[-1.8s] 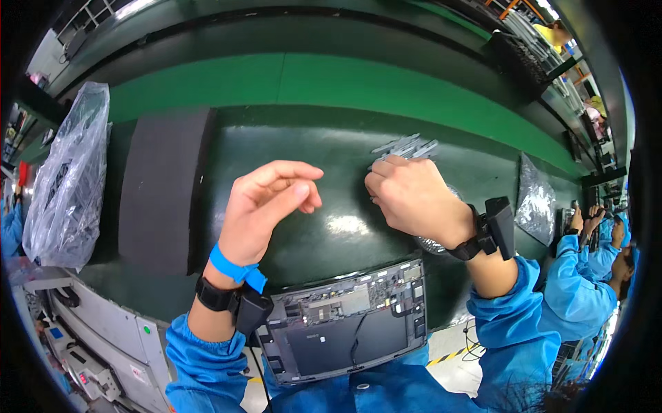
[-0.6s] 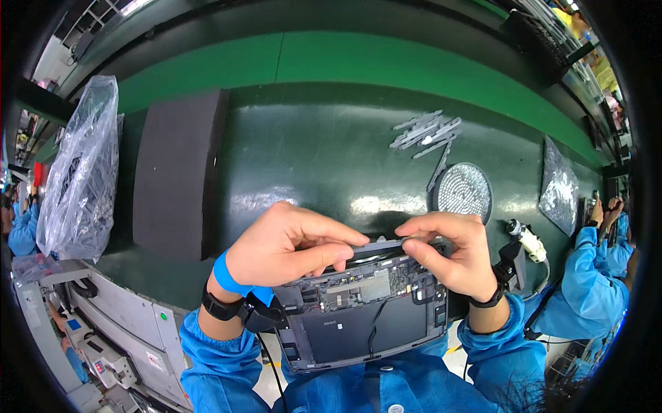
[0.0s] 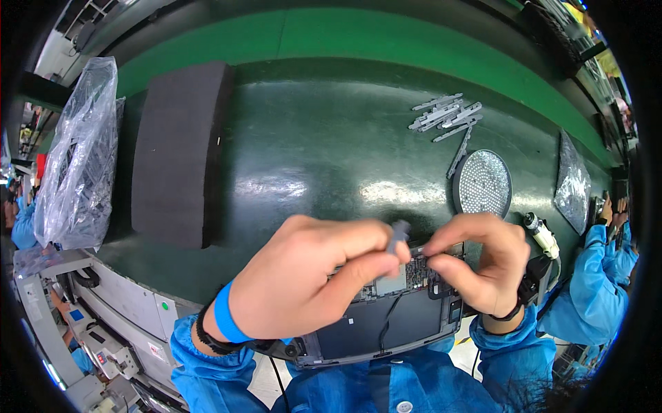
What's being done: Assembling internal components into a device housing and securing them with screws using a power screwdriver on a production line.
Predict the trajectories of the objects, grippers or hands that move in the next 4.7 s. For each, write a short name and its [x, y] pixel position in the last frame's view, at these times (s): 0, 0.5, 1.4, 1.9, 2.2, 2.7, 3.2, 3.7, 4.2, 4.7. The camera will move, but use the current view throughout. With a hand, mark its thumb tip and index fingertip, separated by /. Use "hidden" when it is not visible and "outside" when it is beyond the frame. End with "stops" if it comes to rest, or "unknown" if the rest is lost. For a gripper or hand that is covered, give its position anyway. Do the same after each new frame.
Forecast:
gray strip bracket: [396, 239] [415, 258] [427, 262] [449, 260] [452, 264] [456, 357] [402, 375] [419, 253] [424, 251] [417, 249]
left hand: [383, 262]/[395, 259] [378, 281]/[392, 266] [398, 266]/[405, 237] [439, 277]/[440, 259] [422, 286]/[430, 270] [444, 331]/[459, 325] [415, 354]/[437, 344] [375, 255]/[377, 246] [391, 259]/[395, 247] [388, 255]/[396, 248]
right hand: [429, 261]/[438, 231] [442, 256]/[443, 243] [453, 258]/[449, 257] [467, 257]/[465, 249] [457, 269]/[459, 252] [459, 312]/[454, 263] [433, 340]/[424, 336] [452, 264]/[456, 265] [451, 253]/[460, 257] [438, 243]/[463, 240]

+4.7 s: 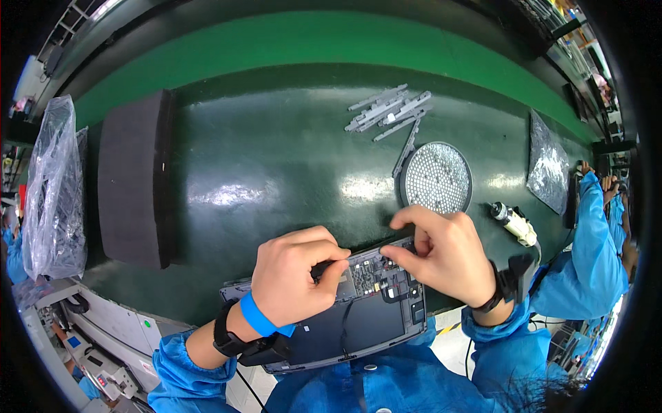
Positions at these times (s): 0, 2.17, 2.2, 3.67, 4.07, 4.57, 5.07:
cream power screwdriver: [516, 225] [551, 203] [554, 207] [536, 296] [494, 307] [487, 319] [545, 214]
left hand: [338, 263]/[345, 255] [346, 260]/[341, 262] [347, 261]/[342, 262] [344, 264]/[341, 260] [348, 262]/[345, 260] [346, 263]/[344, 261] [321, 260]/[342, 253]
right hand: [390, 246]/[418, 241] [561, 200]/[542, 169] [559, 199]/[538, 170] [525, 316]/[526, 240] [451, 340]/[465, 257] [409, 350]/[430, 274] [568, 214]/[547, 199]

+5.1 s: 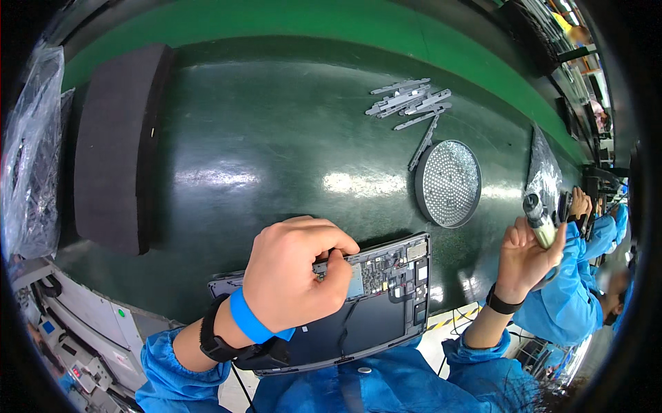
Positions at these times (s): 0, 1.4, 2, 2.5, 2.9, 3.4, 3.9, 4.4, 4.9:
dark gray device housing: [336, 311] [336, 311] [336, 311] [323, 309] [301, 295] [267, 105] [283, 62] [281, 81] [279, 84]
cream power screwdriver: [541, 225] [517, 225] stops
bunch of gray strips: [410, 102] [410, 102] [410, 102] [410, 102] [410, 102] [403, 113] [400, 112] [443, 120] [475, 128]
left hand: [327, 254]/[351, 248] [345, 260]/[346, 253] [346, 254]/[344, 228] [223, 332]/[234, 332] [273, 322]/[277, 305] [207, 174]/[213, 157] [234, 108]/[242, 99] [241, 118]/[244, 112] [224, 134]/[239, 134]
right hand: [564, 227]/[547, 211] [452, 199]/[472, 127] [436, 219]/[444, 172] [359, 263]/[364, 237] [340, 268]/[346, 244] [393, 144]/[373, 79] [406, 137]/[383, 90] [451, 132]/[447, 112] [429, 199]/[443, 168]

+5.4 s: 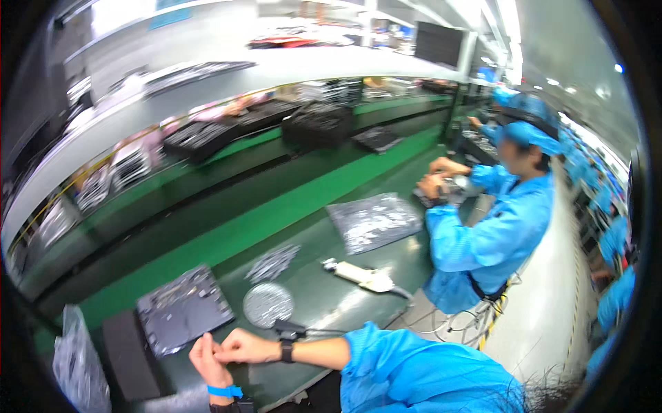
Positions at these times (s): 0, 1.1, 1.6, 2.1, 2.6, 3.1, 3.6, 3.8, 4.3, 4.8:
left hand: [204, 334]/[210, 353] [218, 322]/[220, 339] [219, 330]/[224, 342] [226, 349]/[232, 355] [216, 331]/[222, 344] [210, 324]/[218, 336] [208, 323]/[219, 333] [208, 326]/[218, 336] [233, 314]/[241, 318] [121, 327]/[121, 330]
right hand: [215, 351]/[237, 361] [218, 344]/[242, 360] [221, 350]/[243, 362] [224, 362]/[241, 370] [219, 353]/[240, 364] [212, 349]/[225, 356] [209, 346]/[230, 363] [210, 349]/[231, 365] [231, 335]/[250, 355] [230, 359]/[245, 358]

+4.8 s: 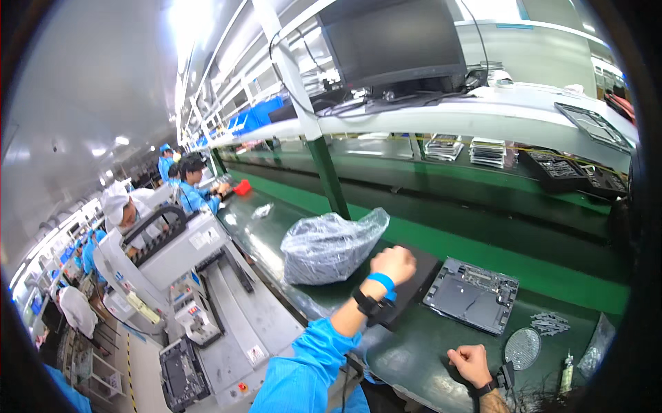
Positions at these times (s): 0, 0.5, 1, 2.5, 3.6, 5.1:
handful of small dark parts: hidden hidden hidden [334, 229] [456, 346] hidden
left hand: [406, 260]/[400, 261] [342, 245]/[326, 234] [336, 250]/[327, 239] [338, 224]/[338, 220] [447, 344]/[457, 341] [446, 316]/[456, 316]
right hand: [447, 353]/[452, 362] [448, 352]/[451, 361] [449, 354]/[451, 361] [442, 356]/[447, 361] [432, 363]/[473, 322] [445, 331]/[438, 330]

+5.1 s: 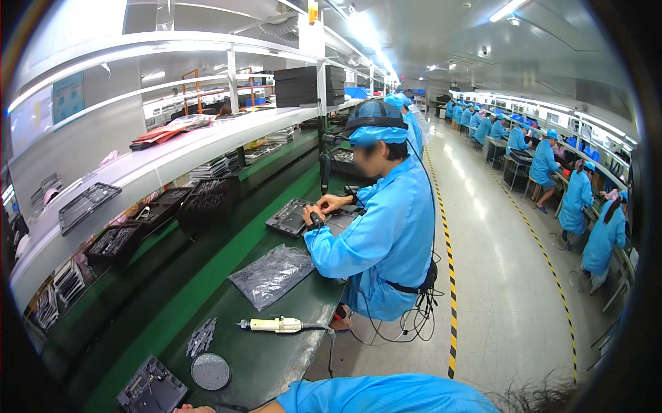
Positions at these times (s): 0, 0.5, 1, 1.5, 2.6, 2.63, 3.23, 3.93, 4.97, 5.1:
left hand: outside/[177, 409] outside/[179, 409] outside outside outside outside outside/[206, 411] outside/[210, 412] outside/[192, 412] outside/[181, 409]

